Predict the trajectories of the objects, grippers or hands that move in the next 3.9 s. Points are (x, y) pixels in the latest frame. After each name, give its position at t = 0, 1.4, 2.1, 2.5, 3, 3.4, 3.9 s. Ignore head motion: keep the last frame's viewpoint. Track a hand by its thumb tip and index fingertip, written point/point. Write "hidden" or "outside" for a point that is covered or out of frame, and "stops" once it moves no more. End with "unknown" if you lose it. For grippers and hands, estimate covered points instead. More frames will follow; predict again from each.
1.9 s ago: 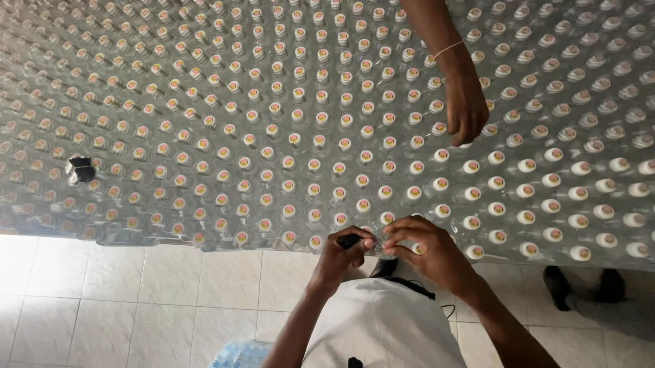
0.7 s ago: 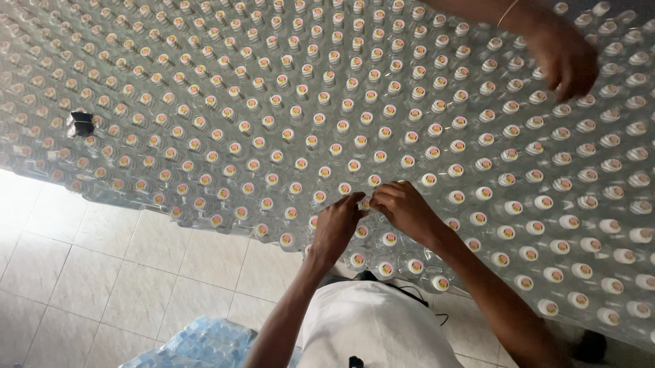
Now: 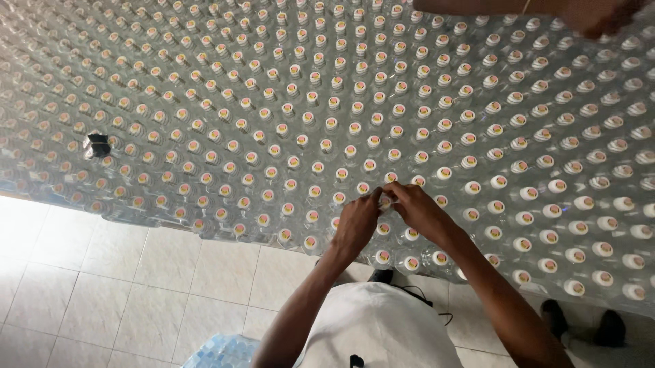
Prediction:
stack of clear printed plastic cap seals: hidden (277, 250) (315, 253) (355, 236) hidden hidden hidden
clear plastic cap seal: hidden hidden (334, 258) (384, 249) (421, 177) (419, 177) (416, 182)
left hand: (377, 213)/(382, 192) (268, 222)/(291, 222) (336, 260)/(342, 258) (382, 246)/(383, 242) (415, 174)/(416, 169) (412, 174)/(414, 170) (407, 187)/(411, 174)
right hand: (392, 208)/(383, 195) (290, 243)/(290, 238) (336, 262)/(335, 257) (389, 254)/(392, 250) (427, 177)/(429, 175) (428, 177)/(431, 175) (426, 185)/(427, 182)

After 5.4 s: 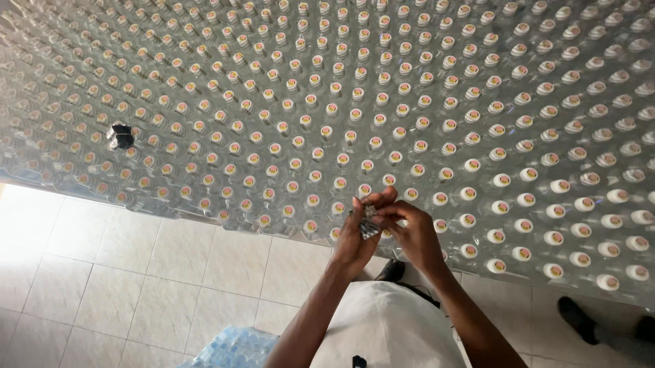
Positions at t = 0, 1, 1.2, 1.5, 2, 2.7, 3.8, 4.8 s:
stack of clear printed plastic cap seals: (368, 225) (350, 242) (363, 243) (388, 236) (459, 166) hidden (399, 187) (352, 235)
clear plastic cap seal: hidden (374, 248) (384, 248) (414, 248) (484, 181) (470, 160) (446, 172) hidden
left hand: (355, 196)/(379, 193) (371, 237)/(374, 252) (391, 244)/(395, 248) (413, 243)/(412, 244) (487, 178)/(488, 170) (467, 159)/(474, 151) (426, 186)/(419, 175) (372, 234)/(376, 237)
right hand: (374, 219)/(376, 215) (383, 249)/(383, 241) (392, 250)/(387, 240) (426, 244)/(422, 239) (497, 188)/(498, 184) (490, 159)/(491, 157) (477, 175)/(469, 151) (381, 242)/(379, 237)

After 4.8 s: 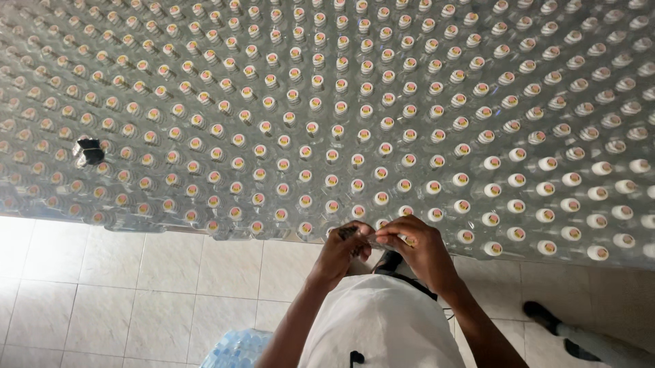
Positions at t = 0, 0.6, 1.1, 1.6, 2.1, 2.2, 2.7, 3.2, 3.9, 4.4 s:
stack of clear printed plastic cap seals: (347, 234) (368, 226) hidden hidden hidden hidden (343, 211) (339, 226) (346, 222) (372, 199)
clear plastic cap seal: (372, 238) (403, 238) (385, 188) (381, 194) (382, 194) (382, 194) (382, 195) hidden hidden hidden
left hand: (367, 231)/(371, 233) (393, 233)/(393, 226) (380, 189)/(380, 183) (380, 203)/(377, 185) (380, 205)/(380, 184) (380, 204)/(380, 184) (367, 208)/(361, 198) (326, 202)/(346, 202) (329, 199)/(349, 203) (397, 197)/(394, 195)
right hand: (378, 240)/(376, 235) (410, 242)/(415, 238) (390, 189)/(394, 187) (388, 196)/(389, 194) (389, 199)/(377, 179) (390, 199)/(377, 179) (384, 203)/(374, 185) (343, 230)/(346, 220) (357, 214)/(358, 210) (399, 197)/(398, 184)

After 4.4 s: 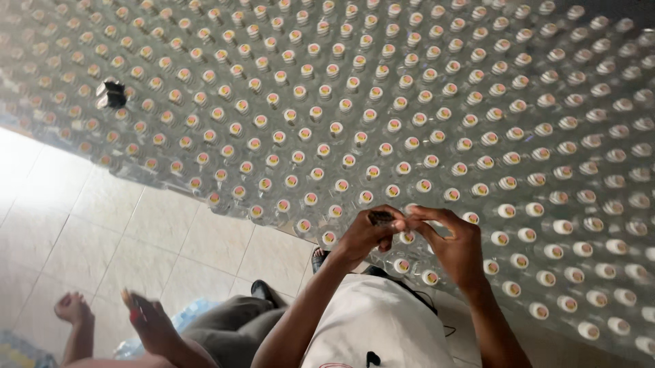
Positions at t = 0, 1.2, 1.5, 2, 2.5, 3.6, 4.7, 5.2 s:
stack of clear printed plastic cap seals: (380, 218) (331, 228) hidden hidden hidden (310, 255) (316, 267) (306, 252)
clear plastic cap seal: (405, 221) (365, 227) (364, 221) (359, 217) (360, 221) hidden hidden hidden
clear plastic cap seal: hidden hidden hidden hidden hidden hidden (338, 277) (335, 249)
left hand: (406, 223)/(403, 220) (359, 227)/(358, 222) (362, 222)/(356, 218) (358, 218)/(357, 208) (357, 229)/(359, 210) (298, 225)/(322, 223) (339, 275)/(341, 276) (334, 244)/(332, 239)
right hand: (408, 224)/(410, 211) (371, 232)/(374, 232) (367, 217)/(375, 213) (364, 213)/(372, 211) (366, 229)/(365, 213) (314, 250)/(319, 242) (335, 280)/(338, 275) (338, 253)/(346, 250)

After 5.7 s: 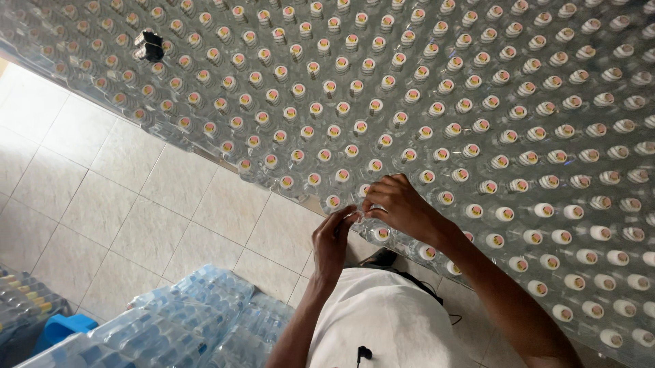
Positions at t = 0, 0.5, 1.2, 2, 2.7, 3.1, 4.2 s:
stack of clear printed plastic cap seals: hidden hidden (321, 231) (343, 246) (366, 247) (373, 246) hidden
clear plastic cap seal: hidden hidden (340, 220) (366, 257) (398, 259) (406, 258) (381, 230)
left hand: (355, 215)/(356, 207) (362, 226)/(355, 207) (312, 204)/(336, 207) (365, 255)/(369, 256) (393, 260)/(394, 254) (399, 254)/(399, 250) (381, 243)/(384, 224)
right hand: (366, 218)/(370, 213) (360, 224)/(364, 218) (342, 233)/(345, 224) (367, 261)/(367, 256) (399, 265)/(401, 254) (414, 258)/(413, 254) (391, 239)/(391, 237)

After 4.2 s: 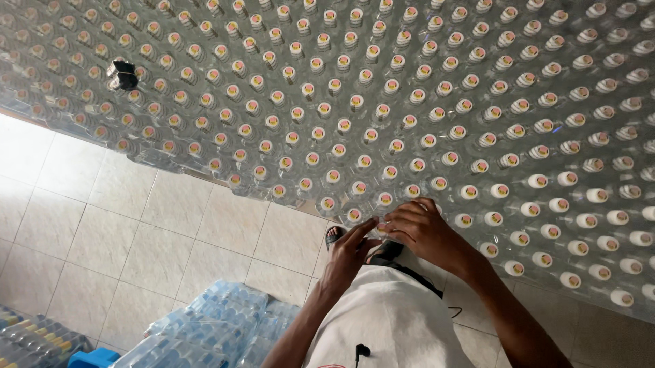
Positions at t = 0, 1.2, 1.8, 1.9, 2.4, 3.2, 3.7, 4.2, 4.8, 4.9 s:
stack of clear printed plastic cap seals: hidden (340, 250) (354, 249) (356, 253) (402, 261) (450, 249) hidden hidden hidden hidden
clear plastic cap seal: hidden hidden hidden hidden hidden (491, 256) (483, 188) (473, 190) stops
left hand: (380, 240)/(380, 221) (334, 222)/(356, 225) (346, 221)/(371, 226) (350, 224)/(376, 228) (394, 231)/(415, 235) (474, 248)/(474, 250) (477, 187)/(478, 177) (467, 195)/(473, 181) (464, 200)/(470, 178) (465, 200)/(473, 176)
right hand: (389, 235)/(390, 232) (354, 253)/(359, 240) (362, 245)/(367, 240) (364, 247)/(368, 241) (413, 250)/(413, 245) (508, 260)/(514, 256) (494, 194)/(496, 191) (480, 194)/(483, 190) (476, 196)/(472, 185) (478, 196)/(475, 183)

